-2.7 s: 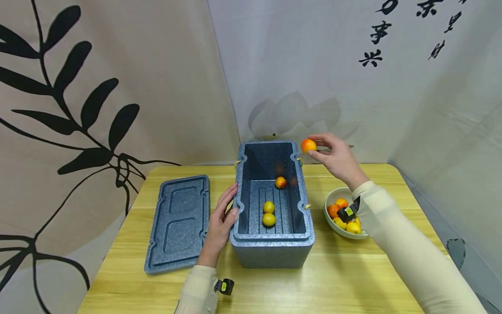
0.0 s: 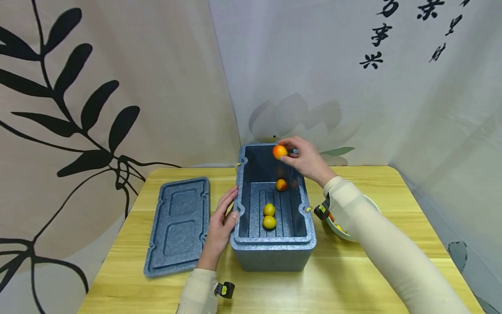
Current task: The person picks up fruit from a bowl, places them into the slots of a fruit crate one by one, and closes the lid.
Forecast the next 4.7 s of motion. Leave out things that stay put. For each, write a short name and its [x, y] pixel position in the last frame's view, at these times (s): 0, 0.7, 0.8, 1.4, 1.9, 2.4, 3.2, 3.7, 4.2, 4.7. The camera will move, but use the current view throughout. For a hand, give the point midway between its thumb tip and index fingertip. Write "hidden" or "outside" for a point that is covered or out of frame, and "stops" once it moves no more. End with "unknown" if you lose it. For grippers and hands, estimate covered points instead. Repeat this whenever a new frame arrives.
right hand: [274, 149] [280, 148] [281, 147] [299, 147] [320, 155] [333, 173] [337, 198] [337, 203] stops

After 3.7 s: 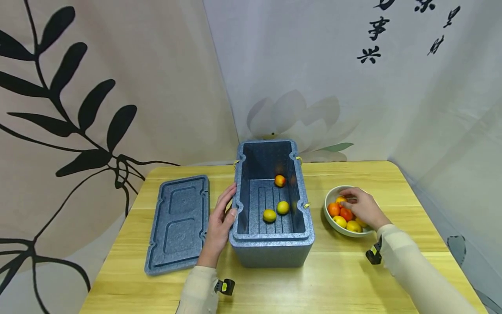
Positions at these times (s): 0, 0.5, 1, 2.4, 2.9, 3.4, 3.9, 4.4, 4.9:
red-yellow nectarine: [340, 202] [341, 202] [341, 202] [343, 195] [340, 186] [339, 181] [334, 169] [328, 156] [319, 151]
right hand: [336, 199] [334, 201] [334, 201] [335, 194] [333, 185] [332, 179] [327, 167] [321, 154] [312, 149]

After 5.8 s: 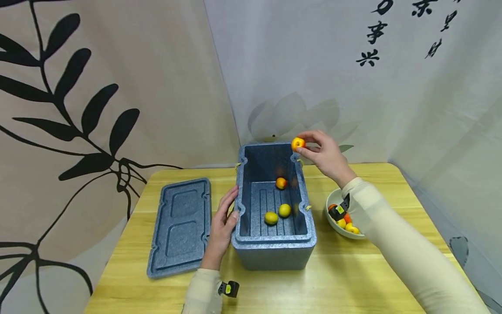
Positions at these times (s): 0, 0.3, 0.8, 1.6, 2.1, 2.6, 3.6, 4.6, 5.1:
red-yellow nectarine: [298, 145] [291, 146] [281, 150] [275, 187] [272, 210] stops
right hand: [292, 144] [285, 145] [275, 148] [279, 150] [291, 145] [313, 145] [333, 160] [330, 198] [328, 205]

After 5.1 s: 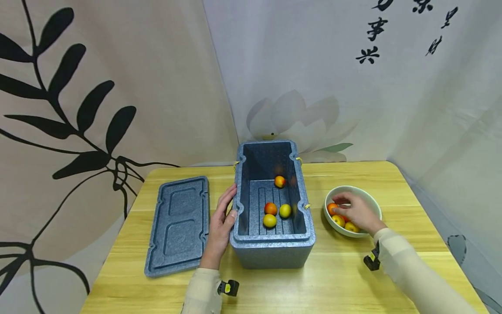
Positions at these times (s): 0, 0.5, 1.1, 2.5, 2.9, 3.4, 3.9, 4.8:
orange tangerine: [333, 208] [333, 209] [334, 209] [337, 184] [339, 176] [334, 168] [323, 160] [309, 149]
right hand: [327, 204] [326, 206] [325, 207] [330, 181] [332, 175] [326, 166] [317, 159] [303, 148]

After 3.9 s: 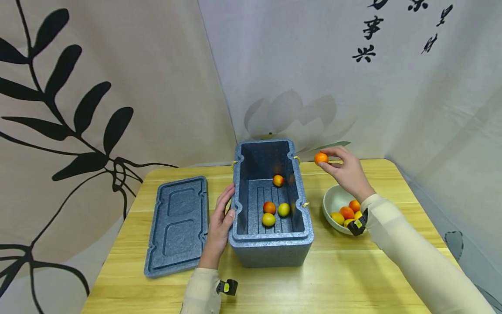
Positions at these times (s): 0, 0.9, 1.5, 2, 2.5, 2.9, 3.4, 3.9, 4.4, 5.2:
orange tangerine: [321, 159] [306, 148] [294, 145] [282, 146] hidden hidden hidden hidden [253, 230] [253, 230]
right hand: [315, 158] [300, 147] [289, 144] [278, 145] [273, 149] [287, 148] [315, 149] [335, 159] [340, 172] [343, 182]

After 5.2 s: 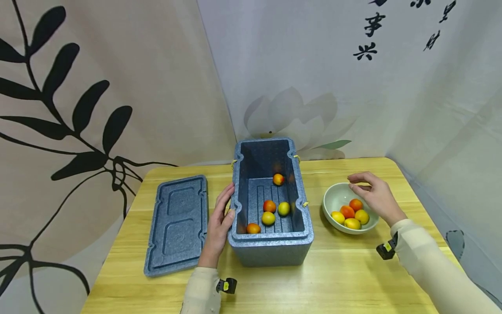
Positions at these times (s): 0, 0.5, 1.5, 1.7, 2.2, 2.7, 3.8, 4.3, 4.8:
red-orange round fruit: [347, 212] [347, 212] [347, 212] [346, 211] [345, 206] [341, 191] [332, 168] [324, 161] [310, 149]
right hand: [344, 181] [341, 193] [337, 212] [336, 212] [335, 205] [332, 189] [325, 166] [318, 159] [304, 148]

